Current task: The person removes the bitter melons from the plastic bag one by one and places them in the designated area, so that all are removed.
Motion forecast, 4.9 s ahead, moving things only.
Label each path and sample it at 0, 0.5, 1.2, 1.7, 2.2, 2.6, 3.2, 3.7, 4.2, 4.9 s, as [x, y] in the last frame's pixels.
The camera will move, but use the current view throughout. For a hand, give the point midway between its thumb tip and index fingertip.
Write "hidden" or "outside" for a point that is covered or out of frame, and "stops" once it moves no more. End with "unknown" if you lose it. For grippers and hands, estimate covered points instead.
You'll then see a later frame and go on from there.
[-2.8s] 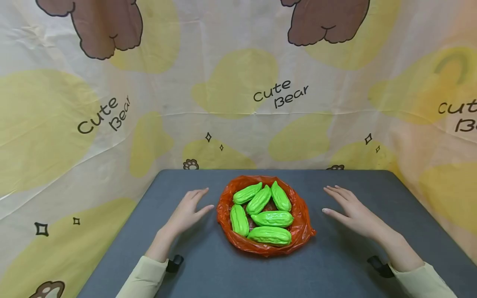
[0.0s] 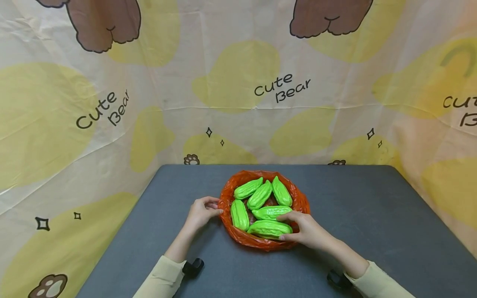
green bitter melon: [271, 229] [271, 230] [271, 230] [272, 225] [275, 217] [280, 213] [292, 201] [305, 193] [315, 191] [323, 187]
right hand: [275, 229] [275, 232] [275, 232] [277, 228] [282, 222] [286, 218] [298, 207] [311, 199] [320, 195] [328, 192]

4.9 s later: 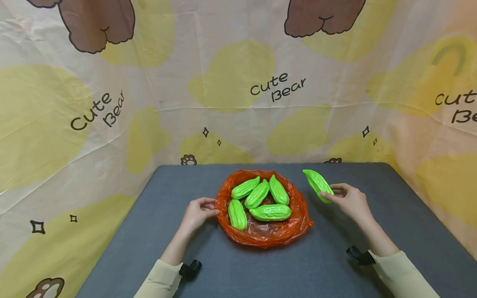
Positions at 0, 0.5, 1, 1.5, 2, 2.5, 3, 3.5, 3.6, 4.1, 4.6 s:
green bitter melon: [319, 185] [324, 186] [326, 190] [328, 191] [327, 191] [325, 193] stops
right hand: [324, 190] [328, 191] [330, 194] [332, 196] [331, 196] [330, 197] [328, 198] [327, 199] [327, 199] [329, 196] [321, 192]

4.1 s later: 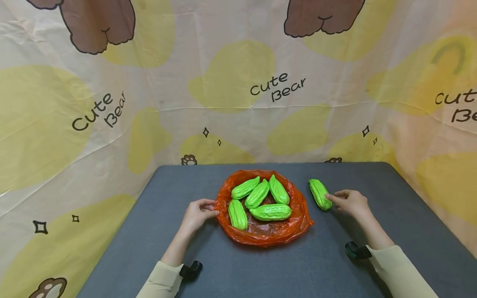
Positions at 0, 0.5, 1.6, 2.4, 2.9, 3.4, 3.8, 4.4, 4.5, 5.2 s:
right hand: [329, 196] [321, 192] [293, 193] [280, 200] [279, 206] [278, 213] stops

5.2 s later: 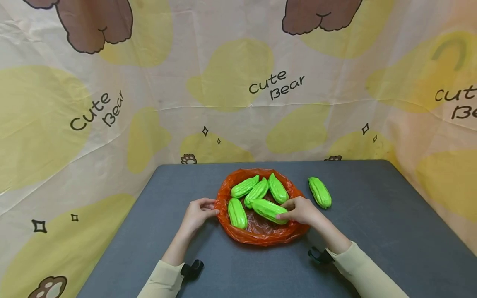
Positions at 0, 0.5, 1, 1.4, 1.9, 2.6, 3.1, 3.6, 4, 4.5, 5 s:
green bitter melon: [269, 211] [273, 207] [278, 202] [284, 197] [291, 193] [306, 187] [317, 186] [327, 182] [334, 182] [339, 184] [341, 185]
right hand: [275, 215] [279, 211] [284, 208] [288, 206] [296, 202] [312, 195] [323, 193] [333, 192] [340, 192] [345, 192] [347, 193]

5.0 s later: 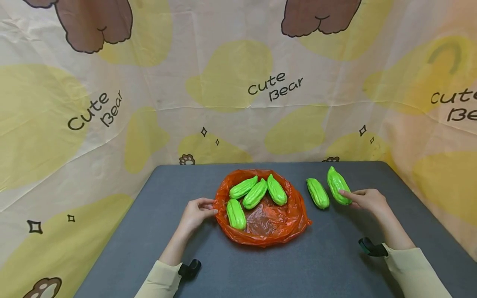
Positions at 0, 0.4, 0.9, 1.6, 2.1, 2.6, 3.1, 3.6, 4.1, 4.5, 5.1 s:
right hand: [345, 194] [346, 197] [344, 198] [344, 199] [343, 200] [346, 200] [344, 200] [342, 200] [346, 196] [337, 190] [313, 188]

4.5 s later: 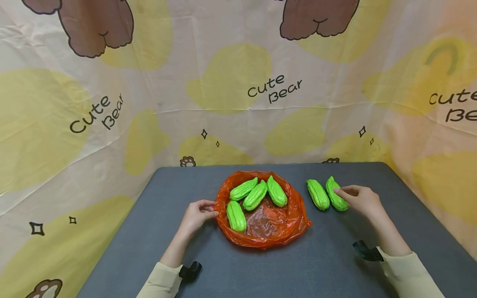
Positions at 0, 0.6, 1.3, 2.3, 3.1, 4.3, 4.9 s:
green bitter melon: [236, 216] [236, 216] [236, 216] [236, 216] [236, 217] [240, 215] [248, 210]
right hand: [336, 190] [313, 189] [284, 194] [245, 209] [236, 220] [239, 219] [248, 212]

